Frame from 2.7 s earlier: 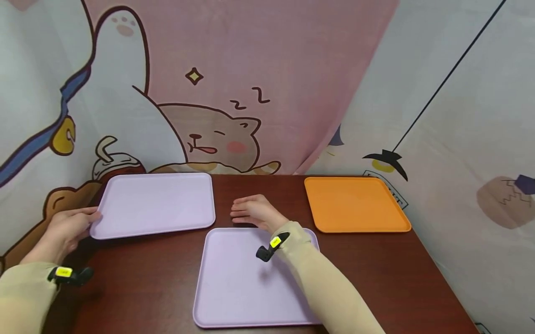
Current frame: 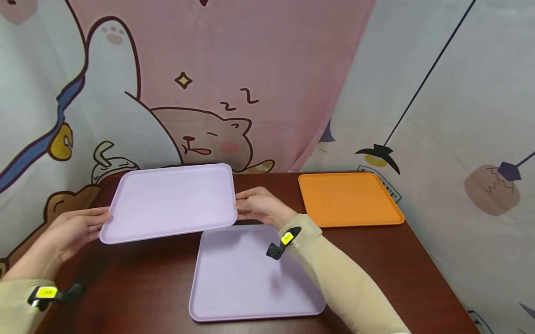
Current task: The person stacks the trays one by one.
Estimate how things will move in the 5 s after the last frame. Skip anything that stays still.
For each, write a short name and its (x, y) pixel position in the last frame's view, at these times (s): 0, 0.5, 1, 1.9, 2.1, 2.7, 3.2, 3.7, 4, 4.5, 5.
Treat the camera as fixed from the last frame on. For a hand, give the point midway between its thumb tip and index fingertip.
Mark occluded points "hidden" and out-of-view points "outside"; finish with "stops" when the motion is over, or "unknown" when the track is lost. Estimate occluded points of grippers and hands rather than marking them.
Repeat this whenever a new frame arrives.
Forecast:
lavender plastic tray: (172, 202) (185, 204) (200, 209) (220, 218) (223, 219) (232, 225) (241, 231) (248, 236) (249, 237) (252, 242) (254, 251)
right hand: (237, 203) (252, 206) (267, 213) (289, 224) (292, 225) (300, 233) (311, 238) (318, 244) (319, 247) (321, 252) (323, 263)

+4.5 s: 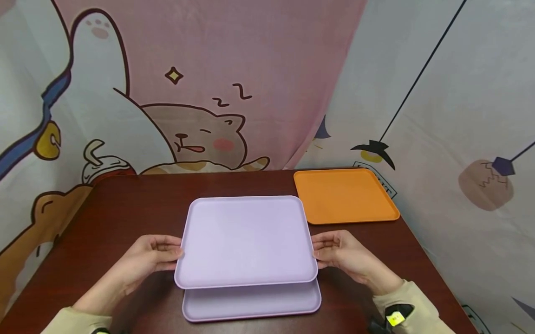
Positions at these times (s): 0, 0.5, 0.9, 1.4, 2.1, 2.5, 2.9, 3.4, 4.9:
lavender plastic tray: (246, 240) (248, 250) (249, 259) (251, 265) stops
left hand: (190, 250) (191, 258) (192, 268) (194, 277) (194, 279) (194, 281) (195, 281) (192, 277) (271, 223)
right hand: (316, 250) (318, 261) (320, 269) (321, 273) (321, 274) (321, 275) (321, 275) (322, 275) (386, 219)

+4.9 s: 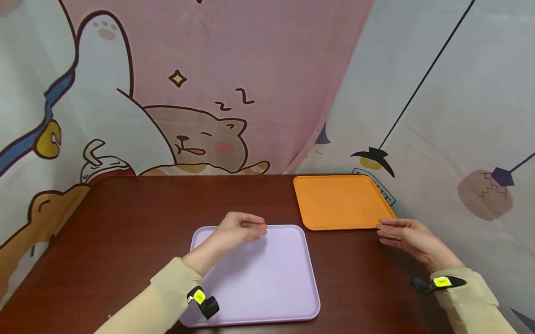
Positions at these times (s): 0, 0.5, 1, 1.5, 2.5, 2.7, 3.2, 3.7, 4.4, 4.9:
left hand: (271, 227) (286, 226) (299, 223) (307, 220) (308, 214) (307, 214) (308, 213) (310, 213) stops
right hand: (385, 226) (398, 225) (407, 223) (413, 220) (407, 221) stops

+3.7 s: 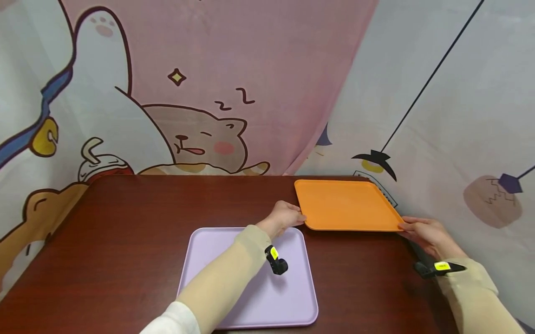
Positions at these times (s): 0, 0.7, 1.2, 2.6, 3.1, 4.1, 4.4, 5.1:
orange plastic tray: (347, 205) (348, 205) (350, 204) (345, 204) (334, 202) (316, 198) (312, 197) (298, 197)
left hand: (310, 215) (312, 215) (311, 212) (304, 213) (292, 211) (273, 207) (268, 207) (254, 207)
right hand: (408, 222) (404, 223) (407, 223) (402, 222) (391, 219) (376, 215) (370, 214) (360, 213)

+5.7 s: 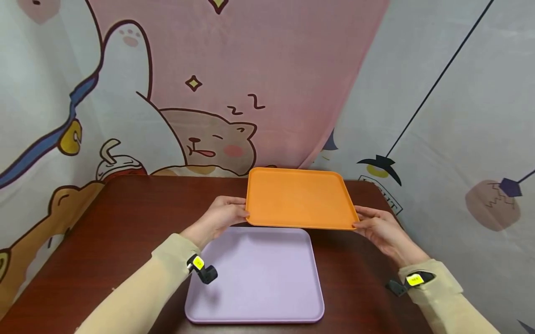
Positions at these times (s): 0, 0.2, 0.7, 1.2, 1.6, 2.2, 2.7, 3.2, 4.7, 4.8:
orange plastic tray: (299, 198) (297, 198) (290, 198) (287, 200) (281, 202) (275, 206) (271, 208) (265, 211) (260, 229) (260, 232)
left hand: (255, 207) (251, 208) (245, 207) (242, 203) (237, 202) (229, 205) (223, 206) (219, 208) (208, 226) (208, 228)
right hand: (359, 215) (357, 215) (350, 215) (347, 215) (343, 216) (338, 216) (334, 219) (329, 220) (329, 240) (329, 241)

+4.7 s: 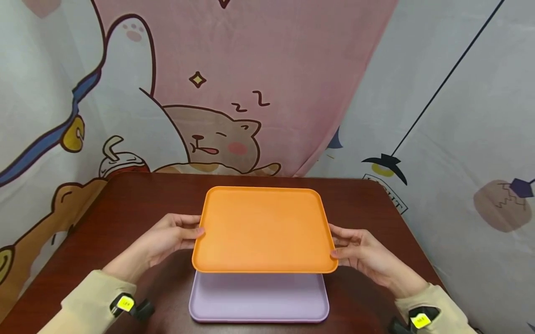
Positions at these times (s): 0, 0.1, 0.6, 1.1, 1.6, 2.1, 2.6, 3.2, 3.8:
orange plastic tray: (264, 228) (264, 231) (265, 239) (265, 242) (265, 246) (264, 251) (260, 260) (260, 266) (259, 268)
left hand: (212, 225) (212, 227) (214, 235) (213, 238) (213, 240) (213, 247) (209, 258) (208, 267) (207, 269)
right hand: (334, 240) (334, 241) (336, 250) (335, 253) (334, 257) (333, 263) (329, 273) (330, 278) (328, 282)

